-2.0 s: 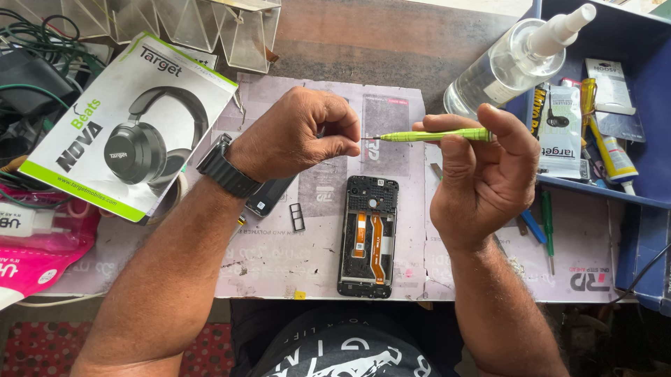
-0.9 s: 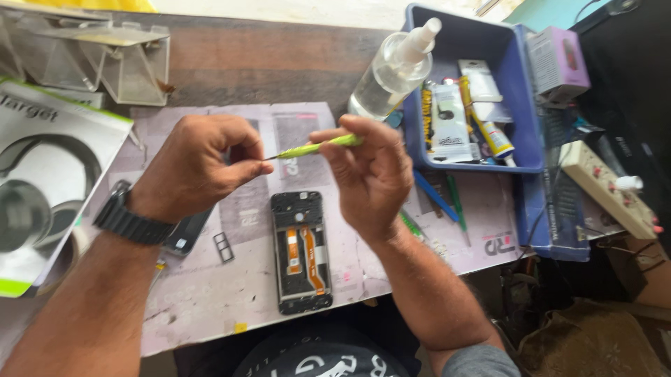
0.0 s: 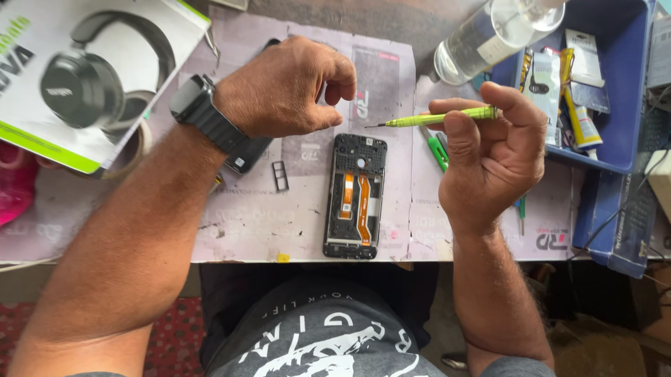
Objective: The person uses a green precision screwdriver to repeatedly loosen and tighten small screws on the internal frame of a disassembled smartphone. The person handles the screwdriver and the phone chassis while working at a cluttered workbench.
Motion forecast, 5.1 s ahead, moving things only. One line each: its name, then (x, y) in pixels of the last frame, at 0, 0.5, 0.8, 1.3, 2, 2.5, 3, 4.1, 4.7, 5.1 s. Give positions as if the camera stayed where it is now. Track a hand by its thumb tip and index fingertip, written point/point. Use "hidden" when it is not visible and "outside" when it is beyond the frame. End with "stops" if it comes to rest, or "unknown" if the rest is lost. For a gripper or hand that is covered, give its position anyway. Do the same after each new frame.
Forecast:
lime green precision screwdriver: (434, 118) (425, 115) (427, 119) (425, 129) (431, 128) (414, 137) (400, 140) (388, 139) stops
left hand: (339, 115)/(344, 98) (357, 146)/(358, 134) (357, 143)/(357, 134) (361, 136)/(357, 130) (360, 141)/(361, 126) (344, 133)/(342, 126) stops
right hand: (454, 119)/(483, 99) (451, 108)/(470, 88) (454, 112)/(476, 89) (432, 131)/(470, 113) (441, 128)/(477, 110) (416, 138)/(450, 111) (401, 139)/(430, 113) (373, 139)/(387, 105) (385, 137)/(387, 109) (369, 145)/(381, 111)

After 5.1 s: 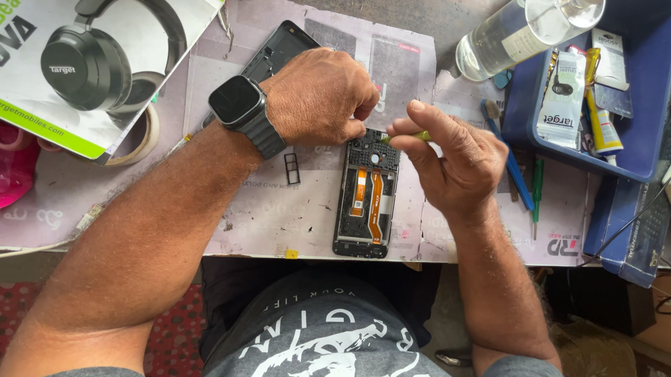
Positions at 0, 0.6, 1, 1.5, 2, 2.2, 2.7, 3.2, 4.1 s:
lime green precision screwdriver: (413, 136) (409, 137) (411, 129) (411, 131) (416, 108) (420, 110) (420, 104) (419, 108) (438, 192)
left hand: (357, 126)/(355, 117) (358, 123)/(353, 119) (357, 128)/(354, 118) (359, 126)/(356, 121) (353, 152)/(367, 118) (352, 150)/(365, 114) (352, 144)/(358, 110) (354, 145)/(360, 109) (347, 141)/(354, 105)
right hand: (393, 138)/(410, 104) (407, 137)/(412, 99) (401, 126)/(418, 92) (406, 127)/(414, 90) (399, 112)/(409, 77) (400, 116)/(416, 71) (395, 108)/(411, 71) (390, 106)/(419, 67) (455, 248)/(506, 223)

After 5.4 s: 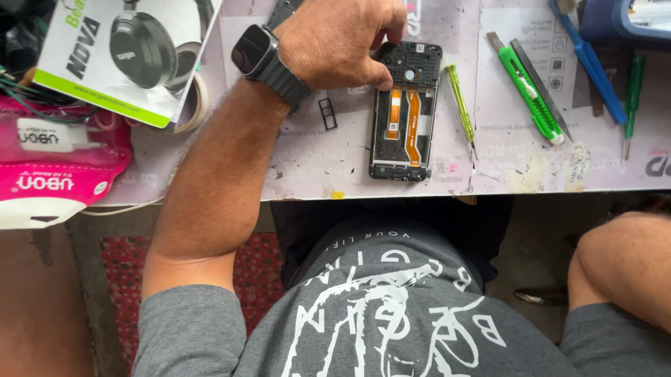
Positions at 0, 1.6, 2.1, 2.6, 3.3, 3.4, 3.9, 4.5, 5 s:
lime green precision screwdriver: (461, 109) (373, 43) (323, 20) (332, 28) outside outside outside (378, 35) (378, 34)
right hand: (469, 241)/(505, 214) (390, 40)/outside (340, 25)/outside (356, 21)/outside outside outside outside (381, 39)/outside (387, 35)/outside

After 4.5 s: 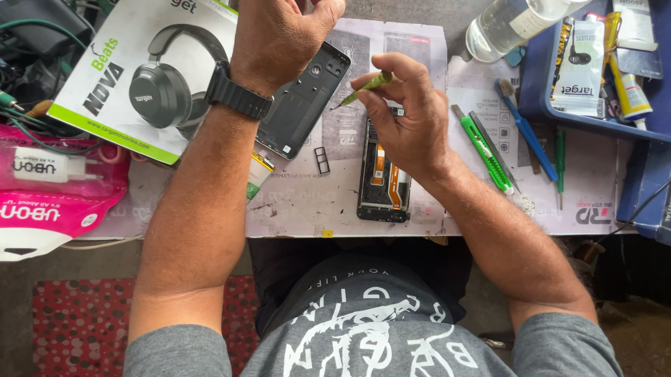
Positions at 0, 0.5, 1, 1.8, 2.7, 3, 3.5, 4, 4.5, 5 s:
lime green precision screwdriver: (364, 90) (364, 89) (417, 70) (433, 69) (435, 68) (443, 76) (459, 110) (456, 111) (443, 107) (439, 109)
left hand: outside/(326, 11) (341, 35)/(344, 33) (351, 96)/(353, 81) (370, 94)/(366, 85) (377, 93)/(369, 84) (374, 115)/(373, 83) (369, 139)/(378, 120) stops
right hand: (362, 91)/(381, 60) (367, 89)/(385, 58) (422, 73)/(455, 45) (442, 68)/(480, 43) (439, 68)/(479, 37) (449, 74)/(488, 49) (459, 108)/(494, 84) (454, 109)/(484, 86) (427, 116)/(449, 81) (431, 105)/(447, 75)

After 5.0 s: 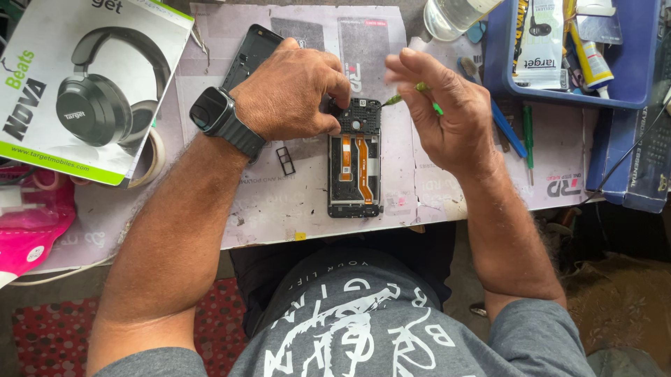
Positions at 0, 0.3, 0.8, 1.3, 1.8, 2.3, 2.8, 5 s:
lime green precision screwdriver: (405, 95) (408, 95) (412, 96) (412, 95) (405, 92) (409, 87) (406, 93) (294, 60)
right hand: (397, 91)/(409, 58) (403, 89)/(411, 55) (403, 90)/(407, 62) (401, 93)/(408, 59) (395, 81)/(404, 52) (402, 78)/(412, 43) (397, 83)/(407, 48) (278, 53)/(284, 21)

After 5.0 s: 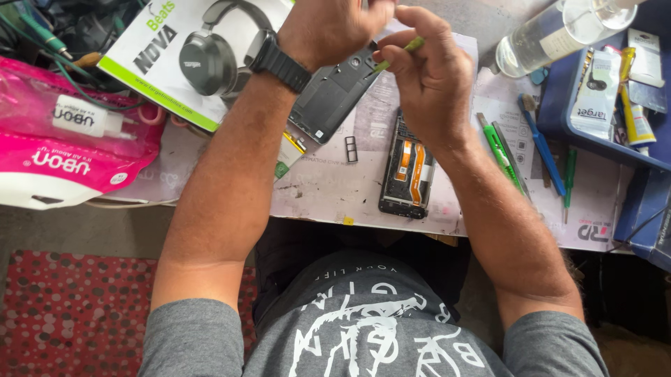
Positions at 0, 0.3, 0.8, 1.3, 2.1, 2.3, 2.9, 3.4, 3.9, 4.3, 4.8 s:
lime green precision screwdriver: (398, 55) (478, 57) (497, 55) (500, 60) (496, 72) (478, 96) (454, 108) (452, 106) (446, 105) (441, 104) (435, 103)
right hand: (385, 47)/(404, 20) (481, 44)/(512, 15) (515, 41)/(546, 10) (512, 52)/(545, 25) (504, 64)/(536, 35) (472, 87)/(500, 60) (440, 101)/(461, 77) (431, 103)/(456, 72) (427, 107)/(430, 73) (424, 103)/(430, 67) (432, 100)/(435, 69)

